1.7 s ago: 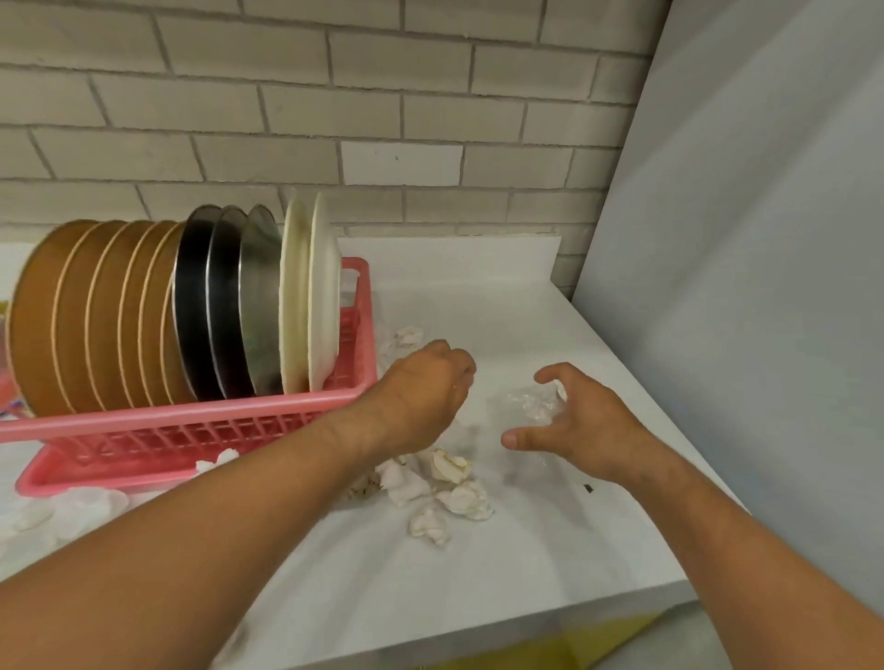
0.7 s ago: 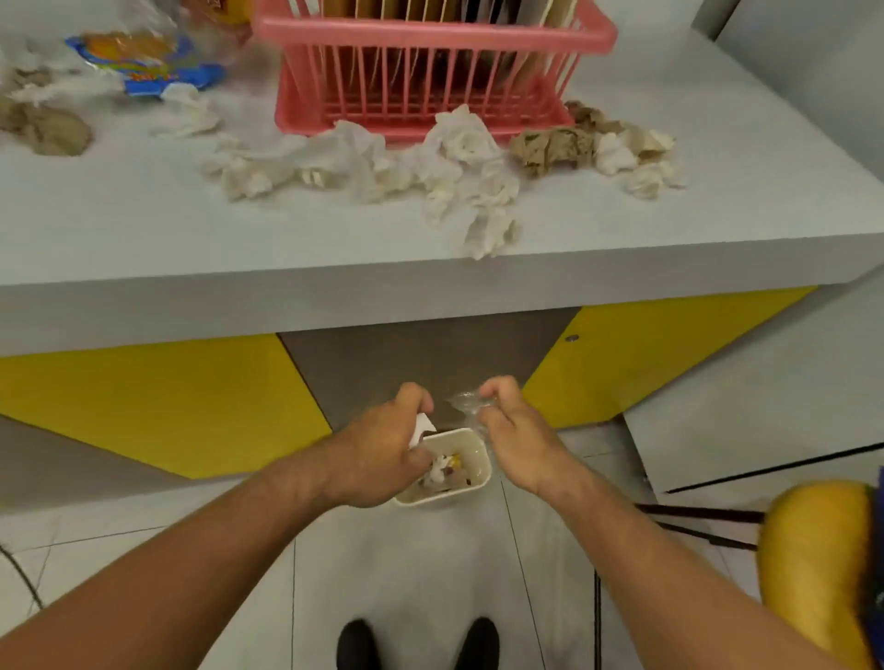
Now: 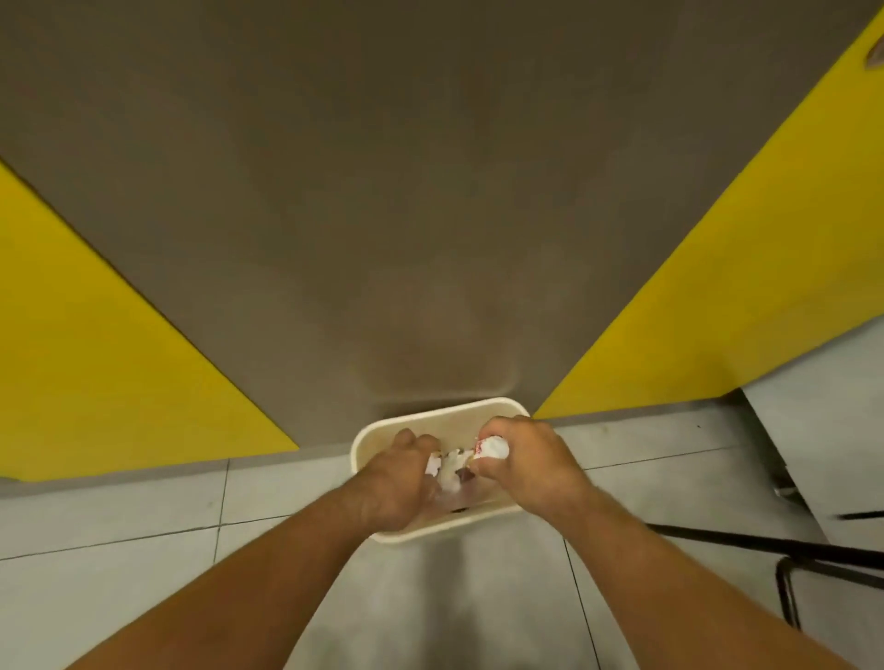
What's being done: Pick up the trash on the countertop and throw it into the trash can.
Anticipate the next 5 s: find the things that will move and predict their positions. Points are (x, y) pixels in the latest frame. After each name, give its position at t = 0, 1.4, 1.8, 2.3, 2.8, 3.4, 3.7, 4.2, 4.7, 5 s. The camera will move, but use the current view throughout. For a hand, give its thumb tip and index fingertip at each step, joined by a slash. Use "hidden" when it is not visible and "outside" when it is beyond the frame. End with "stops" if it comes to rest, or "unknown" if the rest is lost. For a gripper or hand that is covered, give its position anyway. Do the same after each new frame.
left hand: (435, 480)/(441, 442) (443, 319)/(425, 334) unknown
right hand: (471, 466)/(477, 445) (481, 368)/(496, 336) unknown

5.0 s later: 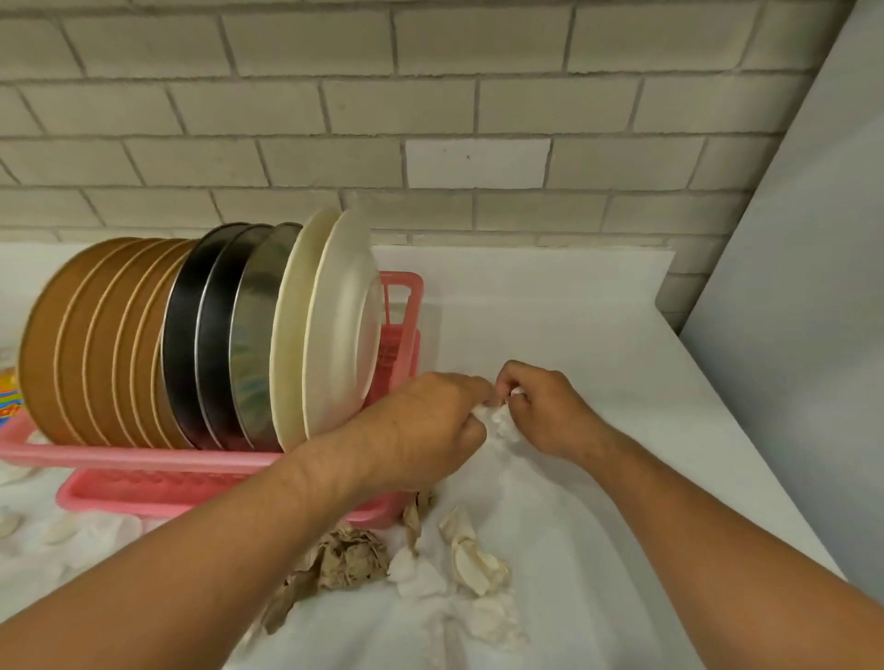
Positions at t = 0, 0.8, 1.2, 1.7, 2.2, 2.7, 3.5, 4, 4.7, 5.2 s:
crumpled cream napkin: (474, 560) (462, 528) (518, 485) (543, 488) outside outside outside outside outside outside
small brown paper scrap: (416, 511) hidden hidden (475, 477) (240, 615) outside hidden hidden hidden hidden
left hand: (475, 410)/(506, 392) (410, 481)/(413, 497) (402, 524)/(417, 511) (473, 484)/(460, 487) outside/(104, 664) outside outside outside outside outside
right hand: (525, 399)/(501, 407) (426, 551)/(479, 564) (519, 479)/(534, 521) (508, 484)/(528, 508) (181, 638)/outside outside outside outside outside outside

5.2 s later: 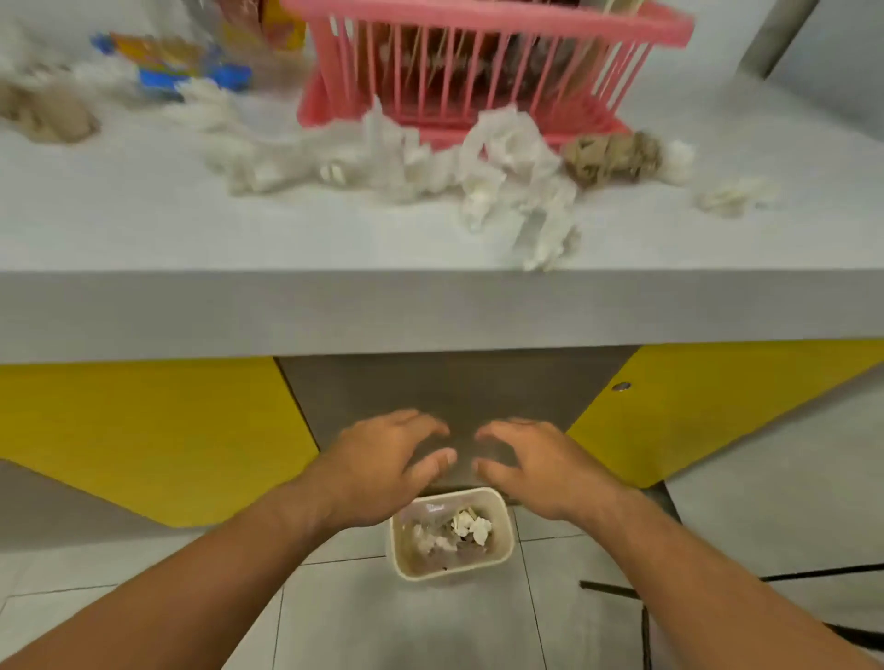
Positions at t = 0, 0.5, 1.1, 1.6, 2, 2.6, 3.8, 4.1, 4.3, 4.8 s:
crumpled white tissue: (753, 192) (753, 192) (753, 192) (820, 155) hidden hidden hidden hidden hidden hidden
white tissue wad: (674, 160) (674, 160) (674, 160) (674, 160) (674, 160) (736, 166) (622, 202) (568, 219) (550, 300) (545, 505)
crumpled brown paper: (610, 158) (610, 158) (610, 158) (610, 158) (610, 158) (650, 149) (543, 20) (389, 78) (343, 164) (435, 470)
left hand: (458, 450)/(453, 425) (552, 270)/(527, 261) (755, 97)/(721, 102) (735, 203)/(716, 195) (629, 177)/(653, 182) (658, 139)/(642, 108) outside (458, 141)/(441, 63) (360, 217)/(376, 176) (475, 468)/(450, 481)
right hand: (471, 458)/(471, 431) (602, 295)/(589, 284) (771, 178)/(745, 163) (818, 156)/(796, 163) (742, 123)/(734, 145) (730, 153)/(733, 174) (635, 142)/(609, 171) (519, 209)/(511, 234) (508, 305)/(502, 323) (526, 506)/(525, 521)

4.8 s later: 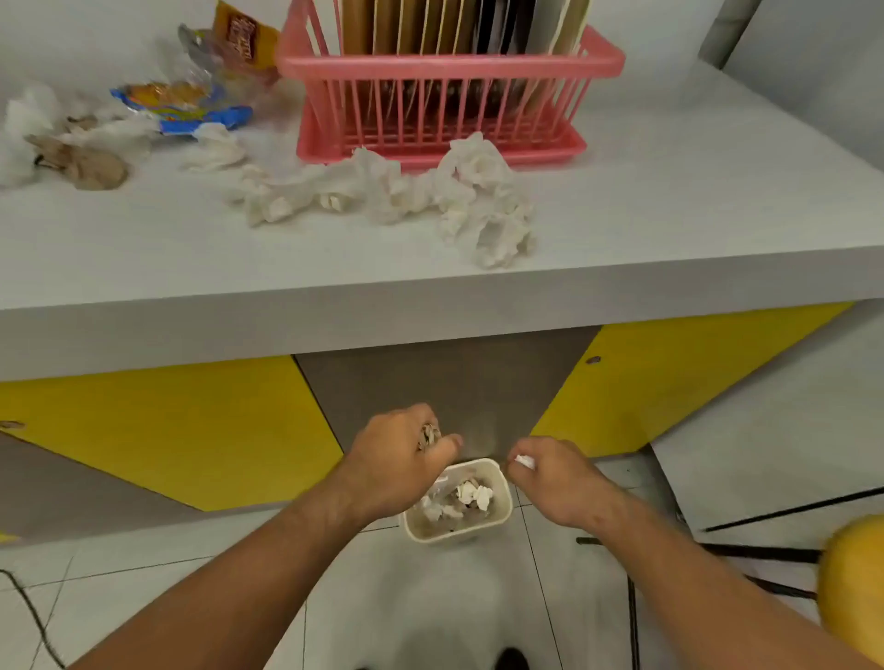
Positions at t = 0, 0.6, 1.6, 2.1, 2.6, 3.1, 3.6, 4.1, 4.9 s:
white tissue wad: (525, 461) (513, 501) hidden hidden hidden hidden hidden hidden hidden
crumpled brown paper: (430, 435) (472, 496) stops
crumpled white tissue: (501, 239) (501, 239) (501, 239) (501, 239) (545, 209) (590, 179) (604, 181) hidden hidden
large crumpled white tissue: (474, 164) (474, 164) (474, 164) (474, 164) (474, 164) (474, 164) (474, 164) (480, 155) (588, 180)
twisted white tissue: (453, 207) (453, 207) (453, 207) (453, 207) (453, 207) (453, 207) (453, 207) (453, 207) (502, 197)
left hand: (461, 431)/(442, 443) (472, 490)/(477, 472) (437, 444)/(436, 430) (389, 315)/(397, 306) (420, 213)/(419, 215) (545, 138)/(538, 124) (501, 211)/(506, 212) (415, 104)/(407, 109) (471, 208)/(488, 173)
right hand: (509, 462)/(508, 475) (500, 500)/(503, 504) (458, 456)/(457, 445) (470, 323)/(476, 334) (469, 232)/(478, 208) (588, 185)/(573, 174) (604, 186)/(584, 202) (478, 150)/(486, 166) (602, 166)/(575, 152)

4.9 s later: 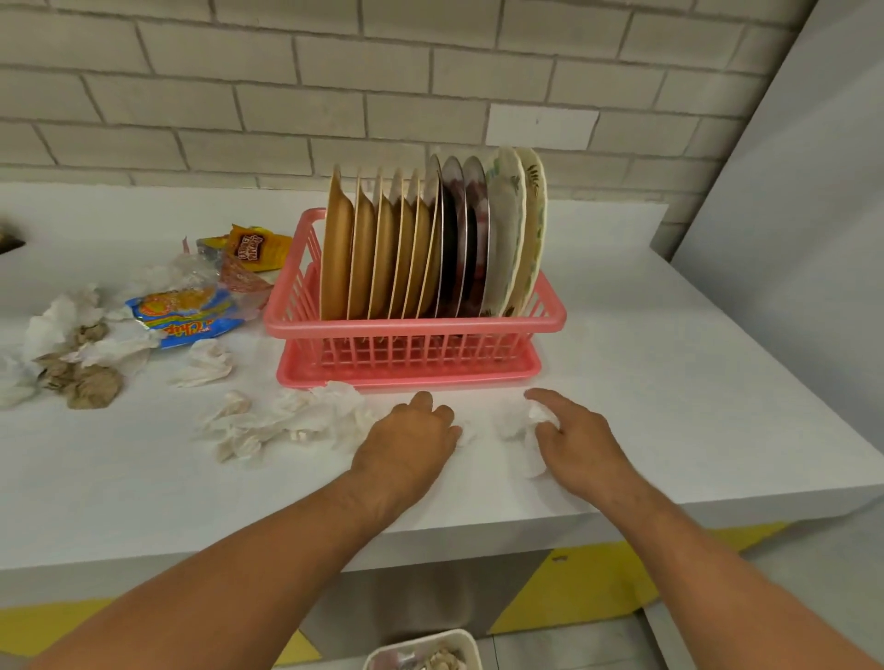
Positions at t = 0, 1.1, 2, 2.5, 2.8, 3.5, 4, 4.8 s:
large crumpled white tissue: (536, 426) (372, 439) (325, 507) outside outside outside outside outside
twisted white tissue: (459, 434) hidden hidden (345, 598) (381, 665) (411, 667) hidden hidden
left hand: (429, 445)/(447, 408) (350, 502)/(315, 524) (305, 491)/(291, 494) (366, 594)/(354, 602) (395, 661)/(393, 664) outside/(423, 650) outside/(393, 659) (268, 540)/(260, 548)
right hand: (546, 421)/(524, 397) (356, 451)/(366, 414) (381, 448)/(403, 469) (425, 583)/(437, 610) outside outside outside/(423, 660) (377, 540)/(386, 536)

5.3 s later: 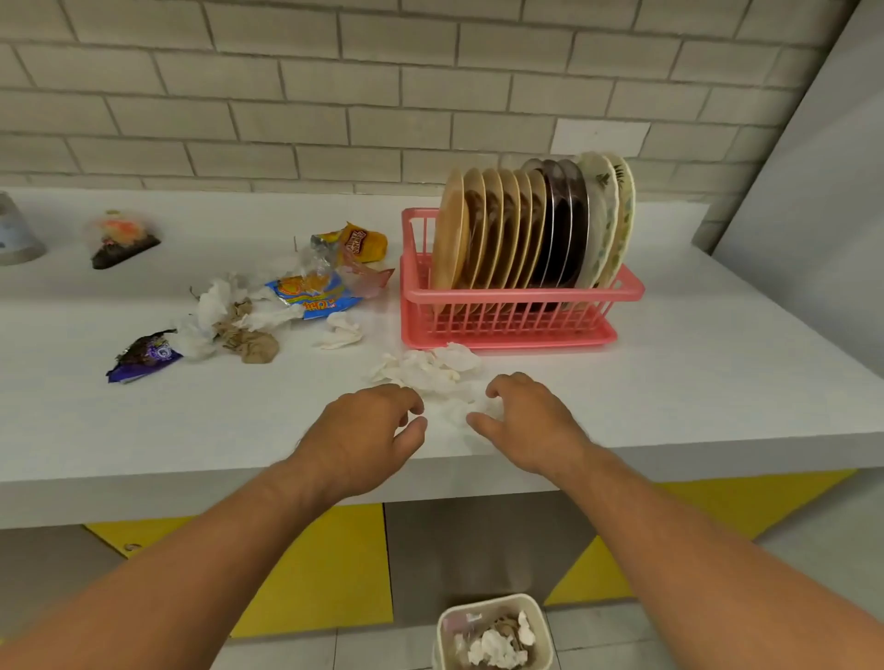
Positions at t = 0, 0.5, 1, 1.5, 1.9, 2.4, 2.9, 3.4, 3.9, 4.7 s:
crumpled white tissue: (467, 410) (515, 370) (538, 345) (531, 364) (546, 381) (530, 365) hidden hidden hidden hidden
wide crumpled white tissue: (445, 365) (445, 365) (445, 365) (445, 365) (445, 365) (445, 365) (446, 360) (490, 353) (522, 354) (513, 383)
long crumpled white tissue: (401, 373) (401, 373) (401, 373) (401, 373) (485, 382) (426, 406) (426, 406) (430, 408) (433, 393) (409, 409)
left hand: (425, 414)/(424, 405) (432, 365)/(435, 370) (438, 348)/(443, 352) (464, 365)/(467, 358) (470, 380)/(479, 366) (432, 343)/(448, 332) (374, 347)/(387, 341) (443, 383)/(433, 361) (452, 386)/(442, 374) (426, 401)/(435, 400)
right hand: (470, 412)/(486, 390) (524, 374)/(497, 368) (521, 351)/(527, 349) (502, 369)/(517, 362) (554, 381)/(546, 376) (515, 371)/(521, 369) (458, 357)/(468, 353) (514, 348)/(498, 344) (520, 353)/(519, 359) (495, 365)/(497, 385)

